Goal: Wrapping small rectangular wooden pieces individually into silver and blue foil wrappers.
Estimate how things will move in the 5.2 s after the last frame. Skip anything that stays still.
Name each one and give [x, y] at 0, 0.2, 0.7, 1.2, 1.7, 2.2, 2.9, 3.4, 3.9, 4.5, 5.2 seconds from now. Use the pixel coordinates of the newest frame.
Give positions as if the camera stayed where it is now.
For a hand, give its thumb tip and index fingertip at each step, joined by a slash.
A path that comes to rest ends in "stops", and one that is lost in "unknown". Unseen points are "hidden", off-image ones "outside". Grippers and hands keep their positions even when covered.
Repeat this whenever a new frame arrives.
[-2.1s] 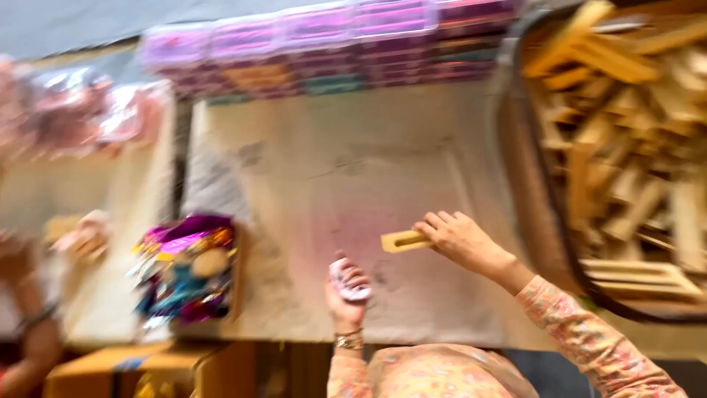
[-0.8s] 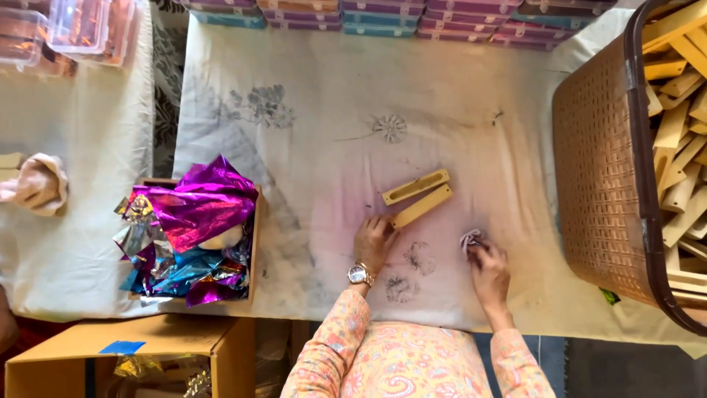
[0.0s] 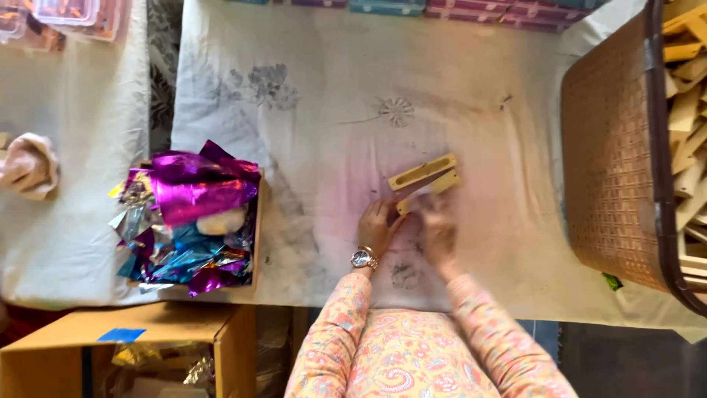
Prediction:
small pale wiping cloth: [424, 200] [439, 193] [443, 189] [438, 197] [427, 201] [423, 203] [452, 188] [454, 187] [453, 187] [459, 183] [434, 197]
right hand: [425, 216]/[416, 200] [441, 203]/[430, 187] [448, 202]/[435, 186] [434, 212]/[418, 197] [430, 215]/[418, 203] [426, 218]/[415, 205] [446, 199]/[440, 186] [451, 202]/[443, 184] [453, 200]/[441, 184] [460, 194]/[452, 178] [439, 214]/[423, 193]

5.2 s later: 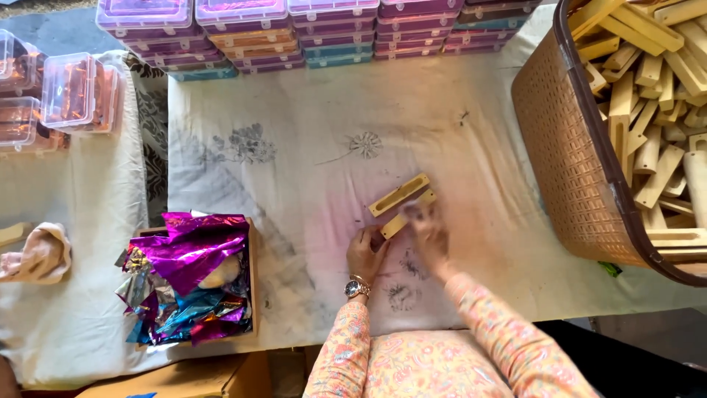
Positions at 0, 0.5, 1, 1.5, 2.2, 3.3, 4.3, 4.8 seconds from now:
slotted wooden piece: [408, 214] [409, 213] [411, 220] [412, 221] [426, 215] [427, 216] [421, 219] [420, 219]
small pale wiping cloth: [413, 211] [439, 207] [435, 200] [436, 203] [431, 213] [407, 234] [438, 207] [439, 198]
left hand: [389, 240]/[378, 227] [393, 236]/[384, 224] [394, 243]/[385, 228] [394, 244]/[383, 226] [409, 250]/[406, 233] [403, 247]/[393, 233] stops
right hand: [421, 226]/[403, 209] [443, 201]/[436, 191] [439, 214]/[431, 197] [435, 219]/[428, 204] [436, 230]/[431, 218] [421, 244]/[409, 228] [440, 221]/[425, 204] [437, 210]/[427, 200]

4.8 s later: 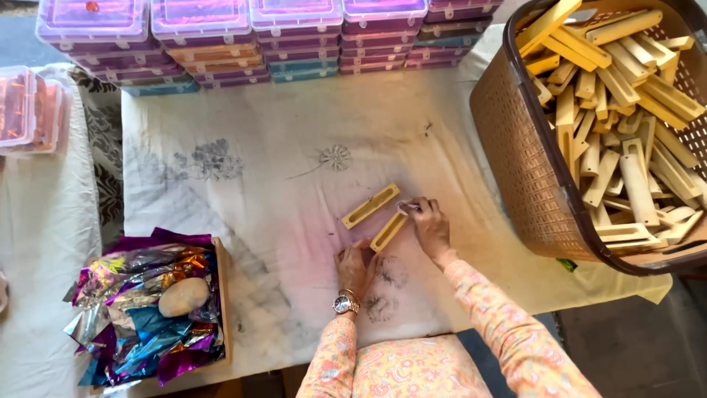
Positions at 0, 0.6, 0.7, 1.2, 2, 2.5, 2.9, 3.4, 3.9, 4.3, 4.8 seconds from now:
slotted wooden piece: [391, 229] [391, 232] [392, 232] [392, 232] [404, 227] [400, 230] [402, 231] [404, 228] stops
small pale wiping cloth: [408, 207] [403, 226] [416, 211] [412, 214] [437, 227] [399, 225] [390, 243] stops
left hand: [378, 254]/[367, 240] [376, 257]/[370, 246] [374, 255]/[369, 245] [375, 256]/[367, 242] [387, 258]/[383, 244] [381, 258]/[372, 239] [383, 259]/[372, 234] [383, 260]/[375, 244] stops
right hand: [407, 218]/[397, 209] [408, 232]/[396, 218] [419, 214]/[409, 204] [413, 222]/[403, 208] [434, 246]/[434, 230] [413, 238]/[394, 225] [401, 258]/[392, 243] [395, 256]/[384, 240] [396, 255]/[388, 235] [395, 260]/[382, 240] [393, 259]/[384, 243]

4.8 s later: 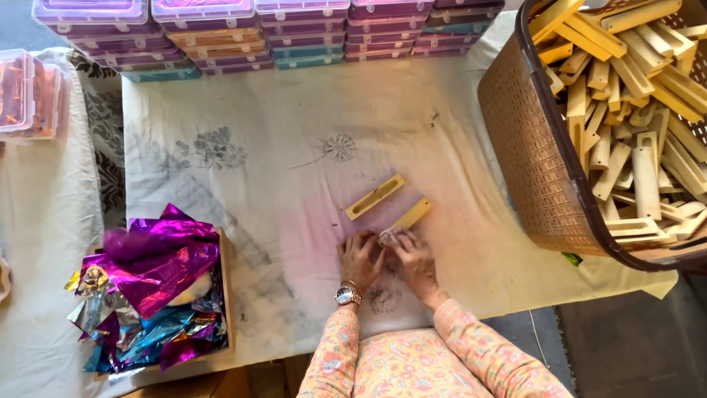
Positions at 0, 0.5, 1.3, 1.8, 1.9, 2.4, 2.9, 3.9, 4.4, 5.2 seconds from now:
slotted wooden piece: [408, 220] [400, 223] [404, 226] [404, 225] [403, 227] [405, 223] [402, 224] [390, 221] [391, 222] [402, 220]
small pale wiping cloth: [389, 237] [414, 215] [420, 218] [416, 213] [418, 211] [437, 212] [415, 211] [412, 203] [413, 203] [408, 230]
right hand: [394, 252]/[386, 236] [411, 225]/[409, 213] [413, 228]/[406, 217] [420, 223]/[415, 212] [424, 221]/[418, 208] [434, 212]/[436, 204] [416, 221]/[409, 209] [418, 214]/[407, 198] [414, 213]/[406, 201] [405, 237]/[401, 227]

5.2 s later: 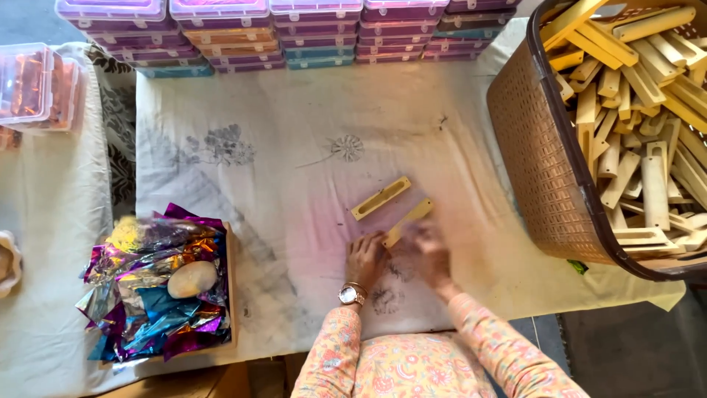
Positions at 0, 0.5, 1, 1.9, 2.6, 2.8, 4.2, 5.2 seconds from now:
slotted wooden piece: [408, 222] [410, 221] [412, 221] [407, 226] [411, 224] [408, 229] [440, 221] [481, 198]
slotted wooden piece: [381, 198] [381, 198] [381, 198] [381, 198] [381, 198] [381, 198] [381, 198] [409, 227]
small pale wiping cloth: [413, 232] [388, 238] [389, 237] [433, 207] [390, 236] [414, 226] [432, 224] [409, 225]
right hand: [410, 239]/[407, 229] [397, 248]/[386, 236] [400, 250]/[389, 235] [431, 210]/[427, 199] [399, 255]/[385, 238] [415, 237]/[408, 221] [441, 227]/[434, 221] [411, 236]/[410, 225]

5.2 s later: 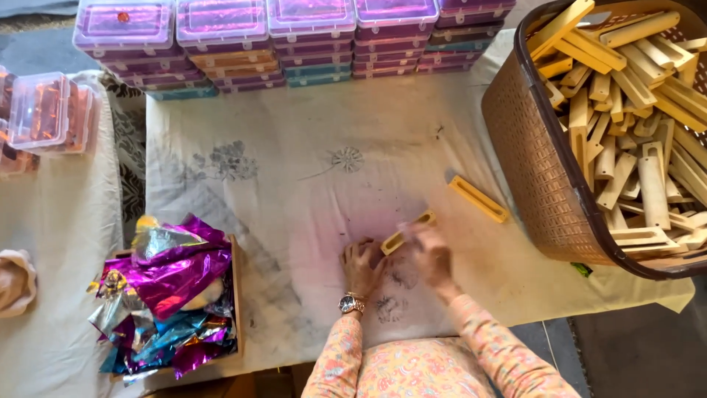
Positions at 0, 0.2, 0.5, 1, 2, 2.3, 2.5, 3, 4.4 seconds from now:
small pale wiping cloth: [408, 230] [391, 243] [405, 238] [399, 240] [423, 218] [415, 226] [411, 230] [408, 233] [398, 235]
right hand: [410, 241]/[409, 229] [405, 255]/[390, 241] [408, 251]/[395, 235] [408, 250]/[394, 237] [426, 225]/[421, 217] [396, 251]/[393, 237] [414, 241]/[408, 228] [408, 241]/[403, 230] [409, 250]/[394, 236]

